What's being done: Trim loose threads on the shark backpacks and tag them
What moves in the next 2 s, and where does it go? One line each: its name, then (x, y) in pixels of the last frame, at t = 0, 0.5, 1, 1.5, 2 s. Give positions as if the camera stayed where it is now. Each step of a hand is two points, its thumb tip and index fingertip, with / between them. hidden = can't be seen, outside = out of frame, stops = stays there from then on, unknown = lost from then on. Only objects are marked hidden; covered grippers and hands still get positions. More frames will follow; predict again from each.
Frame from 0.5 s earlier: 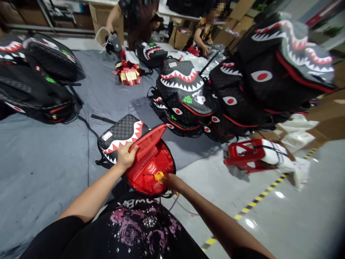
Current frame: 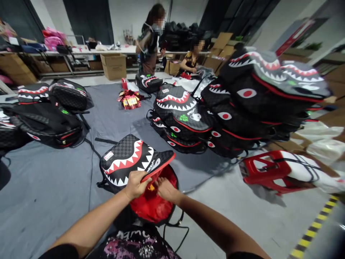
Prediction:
black checkered shark backpack: (139, 173) (138, 176) (134, 167) (130, 169) (130, 171)
orange air blow gun: (153, 186) (151, 186) (151, 185) (173, 184) (183, 204)
left hand: (151, 179)/(151, 181) (133, 164)/(134, 166) (134, 163)/(132, 163) (135, 167)/(133, 166) (135, 169)/(134, 169)
right hand: (156, 192)/(153, 184) (149, 186)/(147, 182) (151, 189)/(153, 186) (171, 186)/(170, 193) (180, 211)/(185, 216)

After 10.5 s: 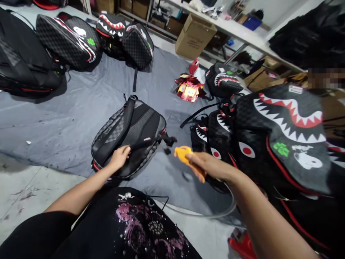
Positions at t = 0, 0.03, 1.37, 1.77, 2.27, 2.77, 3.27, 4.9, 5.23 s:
black checkered shark backpack: (128, 138) (130, 137) (135, 136) (134, 139) (136, 136) (140, 128) (142, 125) (154, 139) (157, 142)
orange air blow gun: (184, 155) (182, 162) (149, 175) (148, 168) (152, 176) (150, 195) (133, 186) (149, 212) (150, 204)
left hand: (131, 149)/(133, 148) (129, 147)/(132, 148) (112, 136)/(120, 138) (115, 138)/(124, 138) (119, 133)/(128, 134) (124, 131)/(133, 139) (123, 162)/(136, 152) (139, 149)/(148, 147) (156, 148)/(161, 148)
right hand: (184, 152)/(191, 169) (184, 156)/(192, 172) (144, 178)/(148, 179) (146, 174)/(148, 173) (147, 180)/(149, 178) (149, 196)/(146, 198) (129, 191)/(132, 195) (149, 214)/(141, 214) (150, 205)/(147, 204)

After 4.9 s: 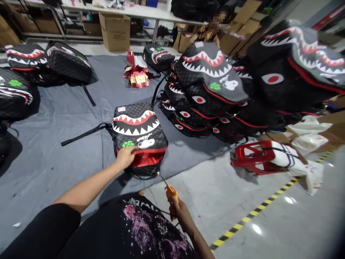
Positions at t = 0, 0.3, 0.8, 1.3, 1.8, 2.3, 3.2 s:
black checkered shark backpack: (138, 137) (142, 137) (148, 147) (145, 146) stops
orange air blow gun: (171, 193) (168, 186) (174, 179) (180, 173) (148, 172) (170, 169) (186, 174)
left hand: (132, 153)/(138, 146) (143, 142)/(147, 140) (144, 144)/(149, 143) (144, 138)/(143, 139) (148, 141)/(147, 142) (146, 136)/(144, 138) (146, 139)/(144, 141)
right hand: (172, 194)/(167, 200) (168, 187)/(166, 188) unknown

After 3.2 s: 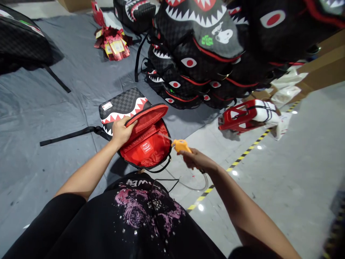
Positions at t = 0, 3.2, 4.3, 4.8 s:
orange air blow gun: (181, 147) (113, 78) (118, 36) (117, 44)
bunch of red and yellow tags: (113, 44) (113, 44) (113, 44) (112, 56)
right hand: (178, 152)/(178, 155) (112, 81)/(115, 81) (116, 41)/(117, 38) (117, 49)/(117, 48)

